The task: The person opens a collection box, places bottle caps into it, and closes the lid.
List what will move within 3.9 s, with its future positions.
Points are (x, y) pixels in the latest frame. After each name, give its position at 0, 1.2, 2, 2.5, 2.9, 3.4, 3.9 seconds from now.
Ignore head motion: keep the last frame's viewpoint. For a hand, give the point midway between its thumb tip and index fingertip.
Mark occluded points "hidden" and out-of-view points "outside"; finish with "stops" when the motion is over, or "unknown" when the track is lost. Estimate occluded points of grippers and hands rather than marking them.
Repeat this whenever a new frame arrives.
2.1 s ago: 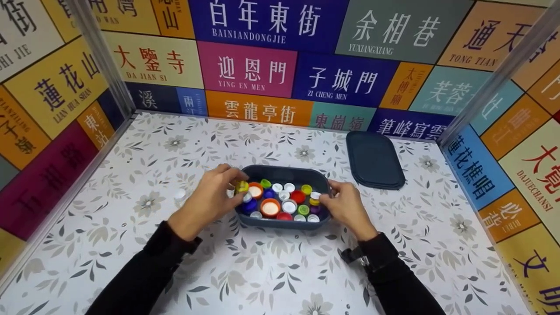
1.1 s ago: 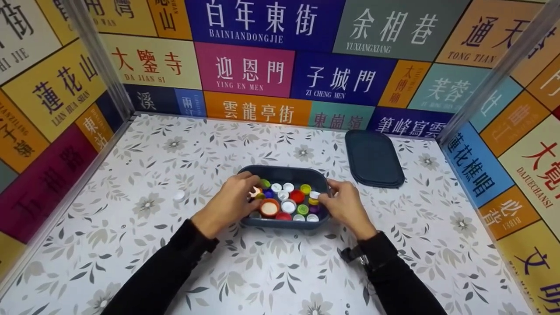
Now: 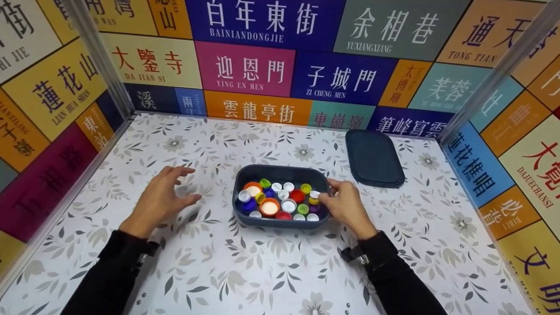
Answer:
white bottle cap: (180, 193) (179, 194) (258, 187) (282, 194) stops
left hand: (203, 180) (190, 192) (267, 184) (288, 190) (289, 190) (265, 182) (243, 180)

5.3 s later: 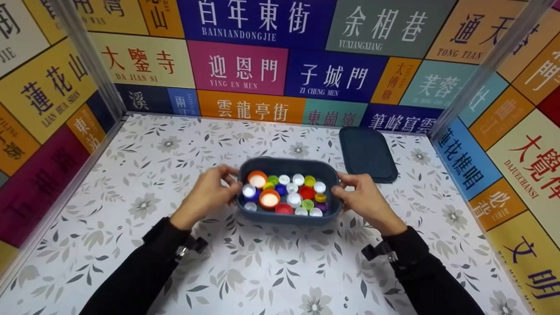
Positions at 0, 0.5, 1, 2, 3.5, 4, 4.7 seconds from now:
blue-gray plastic box: (288, 192) (271, 195) (288, 187) (282, 192) (280, 196) stops
blue-gray plastic lid: (367, 154) (367, 154) (367, 154) (367, 154) (367, 155) (363, 157) (350, 141)
left hand: (245, 175) (233, 177) (249, 176) (245, 178) stops
right hand: (336, 176) (324, 178) (338, 179) (329, 177) (400, 172) (398, 167) (388, 151)

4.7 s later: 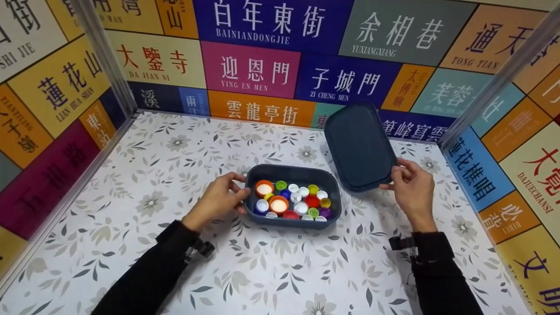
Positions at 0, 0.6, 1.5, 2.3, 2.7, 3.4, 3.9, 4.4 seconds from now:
blue-gray plastic lid: (361, 147) (308, 170) (295, 187) (293, 193) stops
left hand: (254, 182) (254, 182) (251, 181) (256, 180) (256, 179) (258, 178) (262, 171) (264, 173)
right hand: (399, 158) (357, 181) (334, 209) (339, 211) (345, 185) (339, 179) (338, 174) (337, 172)

